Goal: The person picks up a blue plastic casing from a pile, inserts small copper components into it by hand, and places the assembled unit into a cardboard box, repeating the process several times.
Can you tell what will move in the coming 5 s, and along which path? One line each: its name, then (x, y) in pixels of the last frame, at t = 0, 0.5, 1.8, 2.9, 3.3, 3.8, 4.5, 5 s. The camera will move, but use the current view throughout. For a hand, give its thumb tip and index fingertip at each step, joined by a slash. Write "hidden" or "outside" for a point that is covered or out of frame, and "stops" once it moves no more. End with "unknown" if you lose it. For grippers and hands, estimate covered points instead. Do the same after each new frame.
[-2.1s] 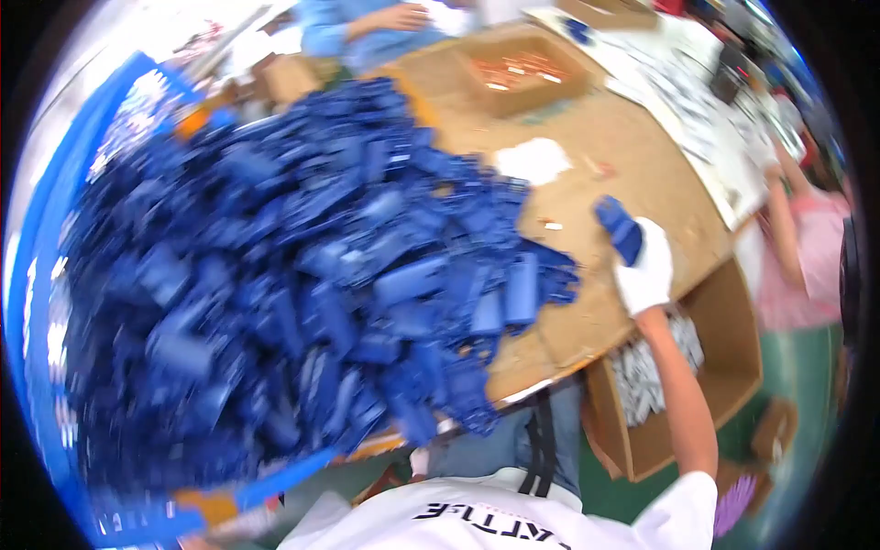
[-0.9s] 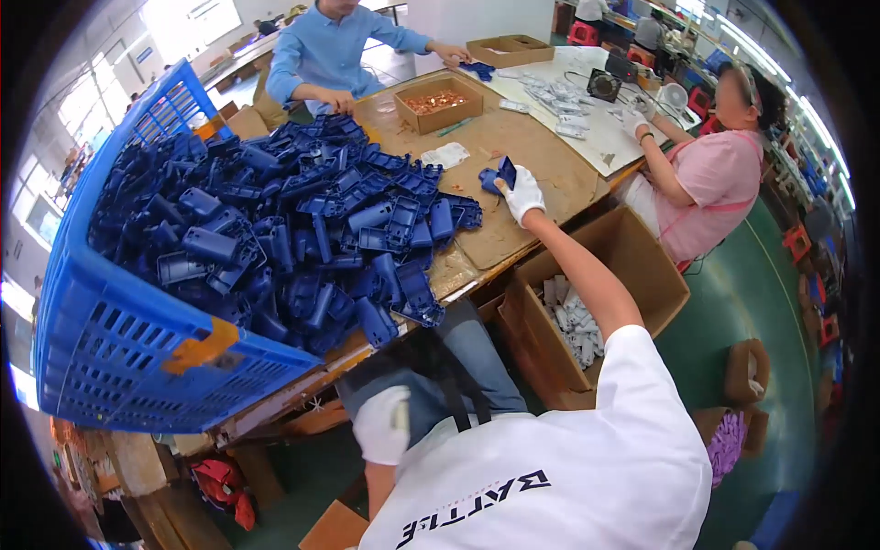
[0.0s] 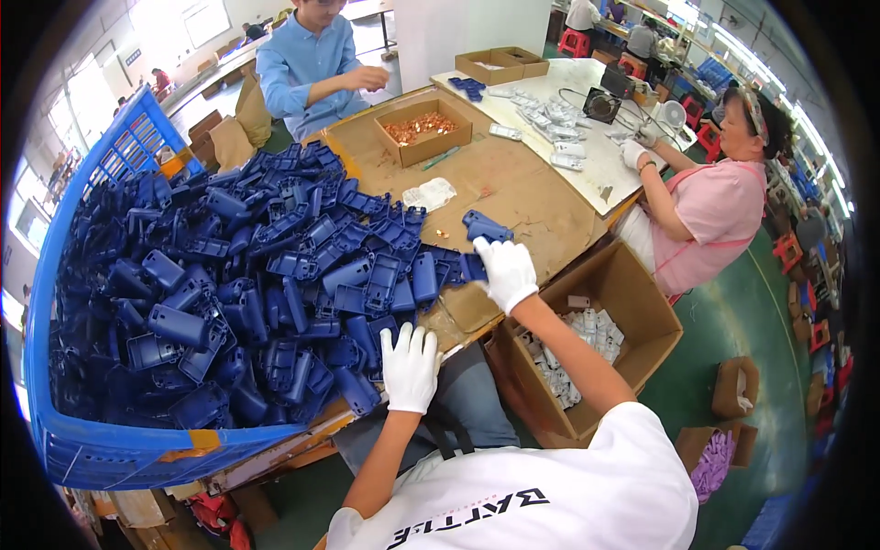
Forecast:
blue plastic casing: (473, 267) (468, 350) (443, 343) (430, 322) (409, 321) (413, 327) (422, 322) (433, 310)
blue plastic casing: (509, 227) (500, 249) stops
left hand: (438, 355)/(432, 336) (449, 367)/(426, 332) (448, 357)/(430, 319) (438, 332)/(416, 300) (421, 328)/(406, 298) (428, 330)/(416, 307) (421, 317)/(421, 306) (429, 310)/(427, 298)
right hand: (476, 280)/(478, 241) (479, 330)/(464, 310) (484, 278)/(476, 264) (466, 278)/(467, 270) (424, 321)/(422, 312) (427, 318)/(430, 309) (436, 325)/(434, 308) (441, 326)/(440, 299)

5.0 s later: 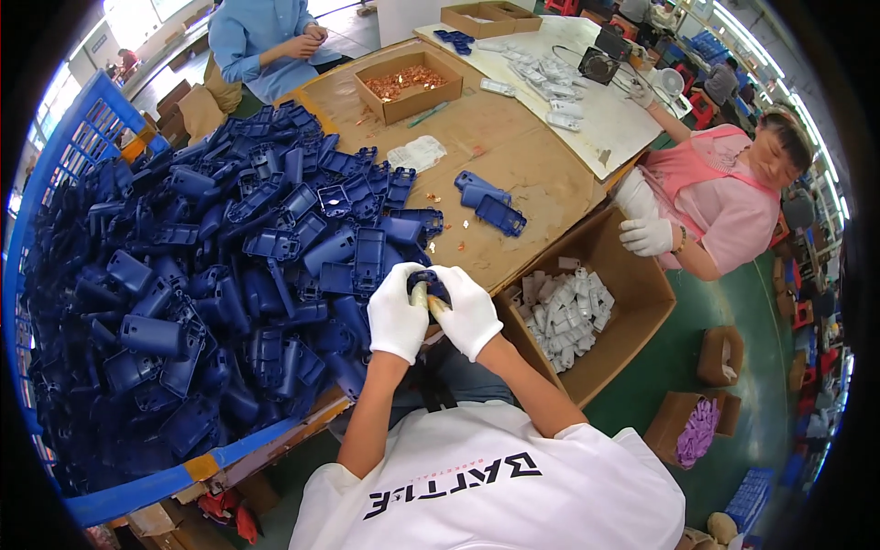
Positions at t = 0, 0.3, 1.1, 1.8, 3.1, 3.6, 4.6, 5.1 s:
blue plastic casing: (428, 289) (444, 261) (506, 135) stops
blue plastic casing: (500, 216) (500, 216) (476, 228) (419, 306) (409, 304) (418, 300) (495, 152) (495, 152)
blue plastic casing: (485, 197) (485, 197) (485, 197) (485, 197) (485, 197) (485, 197) (483, 197) (403, 309)
left hand: (420, 283)/(418, 270) (415, 286)/(397, 256) (450, 305)/(426, 253) (418, 309)/(408, 284) (412, 306)/(403, 286) (415, 294)/(412, 285) (426, 325)/(429, 305) (410, 321)/(398, 291)
right hand: (434, 300)/(432, 271) (452, 256)/(453, 225) (490, 234)/(491, 221) (464, 222)/(467, 217) (422, 300)/(411, 279) (430, 306)/(421, 279) (493, 209)/(491, 190) (456, 268)/(450, 251)

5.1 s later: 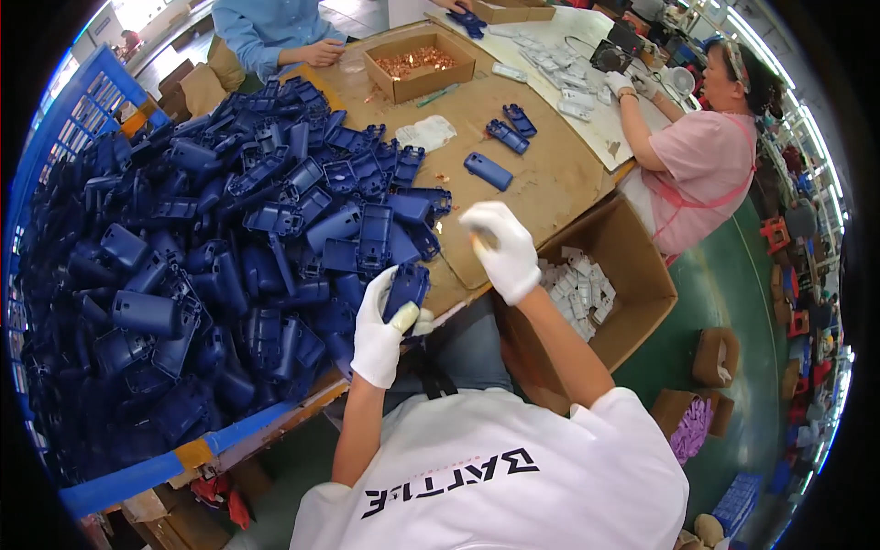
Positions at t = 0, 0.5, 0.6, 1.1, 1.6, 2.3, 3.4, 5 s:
blue plastic casing: (406, 291) (408, 311) (414, 313) (399, 313) (408, 318) (396, 276) (415, 279) (432, 265)
left hand: (413, 303)/(401, 273) (405, 320)/(390, 271) (413, 322)/(403, 275) (402, 317)/(384, 278) (411, 324)/(396, 282) (407, 284)/(387, 256) (409, 274)/(405, 261) (431, 265)/(439, 253)
right hand: (462, 250)/(456, 233) (440, 229)/(437, 230) (437, 229)/(435, 228) (442, 226)/(439, 221) (454, 230)/(453, 224) (406, 275)/(402, 267) (424, 278)/(415, 262) (415, 302)/(431, 275)

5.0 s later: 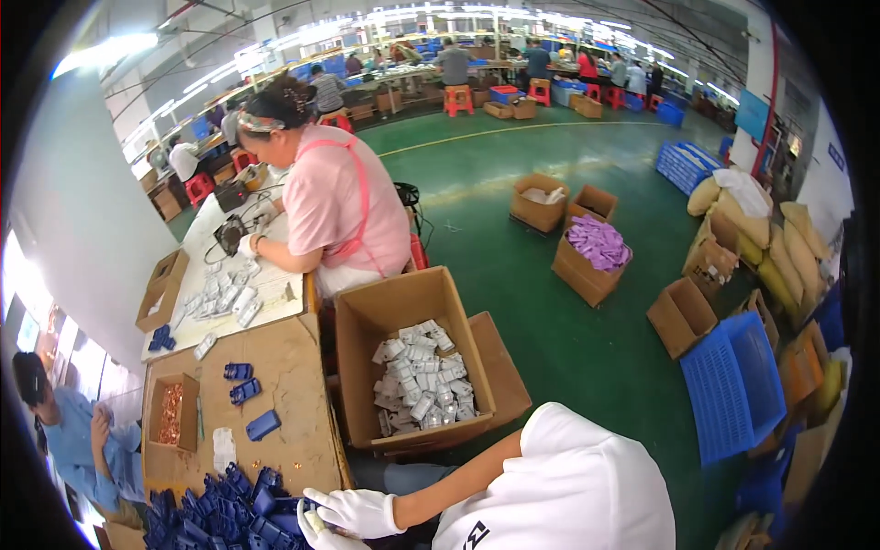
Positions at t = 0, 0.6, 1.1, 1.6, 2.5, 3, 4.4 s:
blue plastic casing: (308, 509) (325, 515) (267, 468) (241, 404) stops
blue plastic casing: (263, 425) (263, 425) (263, 425) (267, 421) outside outside outside
left hand: (307, 510)/(305, 496) (309, 519)/(311, 506) (327, 539)/(305, 533) outside outside outside outside
right hand: (339, 527)/(321, 508) (339, 530)/(321, 521) (294, 470)/(272, 461) (284, 428)/(269, 411) (295, 495)/(280, 497) (267, 454)/(261, 447) outside

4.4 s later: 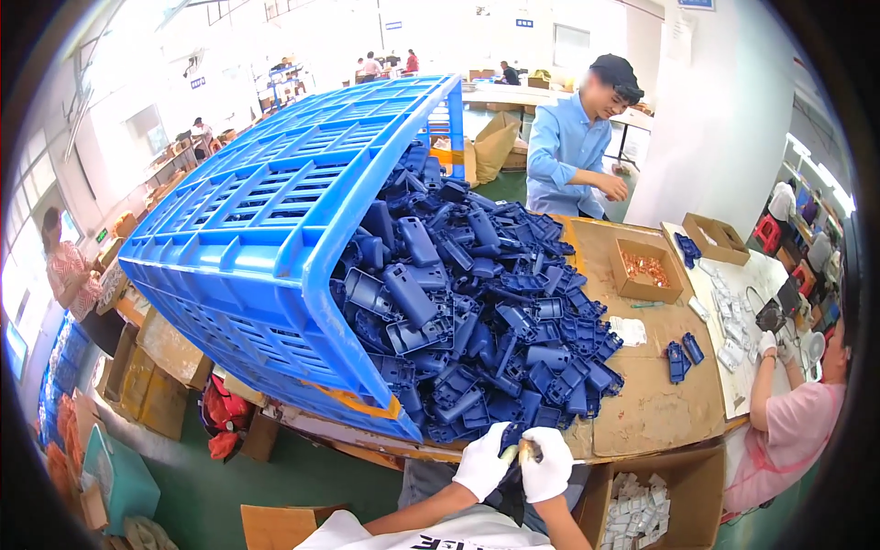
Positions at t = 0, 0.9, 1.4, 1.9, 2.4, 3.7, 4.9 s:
blue plastic casing: (513, 439) (527, 448) (531, 452) (532, 456) (538, 452) (547, 427) (657, 369)
left hand: (516, 447)/(509, 425) (521, 460)/(520, 442) (526, 464)/(523, 441) (527, 456)/(531, 442) (534, 449)/(540, 438) (532, 422)/(538, 414) (537, 453)/(548, 437)
right hand: (526, 443)/(528, 437) (524, 451)/(522, 440) (531, 456)/(535, 449) (529, 468)/(534, 444) (536, 464)/(548, 435) (532, 455)/(547, 425) (605, 345)/(598, 327)

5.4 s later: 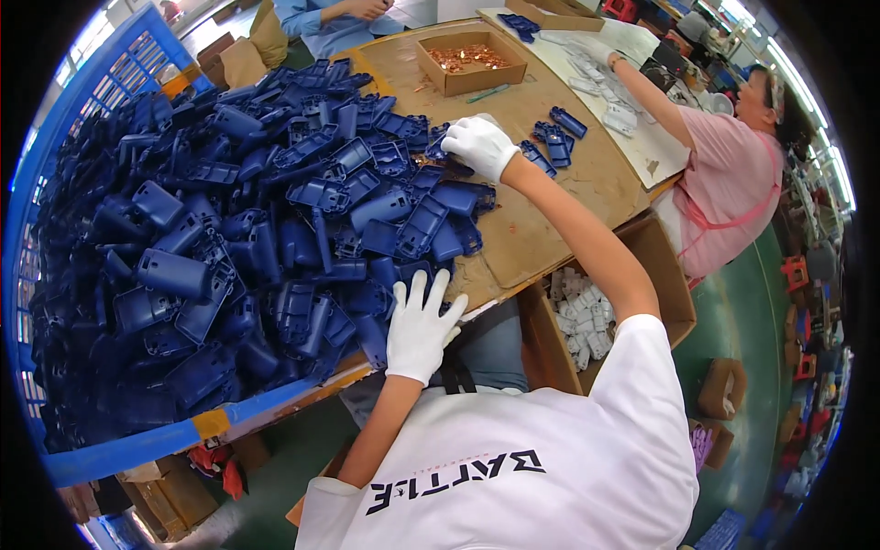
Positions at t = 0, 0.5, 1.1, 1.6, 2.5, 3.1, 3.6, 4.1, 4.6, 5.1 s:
blue plastic casing: (439, 143) (482, 270) (427, 295) (426, 313) (385, 350) (379, 366) (381, 399) (380, 424) (372, 415) (395, 388)
blue plastic casing: (468, 153) (468, 153) (468, 153) (462, 160) (481, 166) hidden hidden hidden hidden hidden
left hand: (456, 329)/(463, 298) (448, 317)/(452, 286) (433, 302)/(416, 267) (410, 298)/(402, 276) (354, 326)/(370, 301) (389, 368)/(390, 353) (393, 400)/(382, 384) (389, 423)/(363, 410) (373, 414)/(355, 405) (396, 390)/(365, 366)
right hand: (455, 152)/(452, 150) (477, 273)/(484, 259) (439, 333)/(429, 307) (454, 163)/(447, 146) (450, 142)/(446, 138) (431, 144)/(435, 129) (438, 118)/(437, 115) (438, 105)/(440, 102) (440, 111)/(447, 111) (456, 129)/(458, 114)

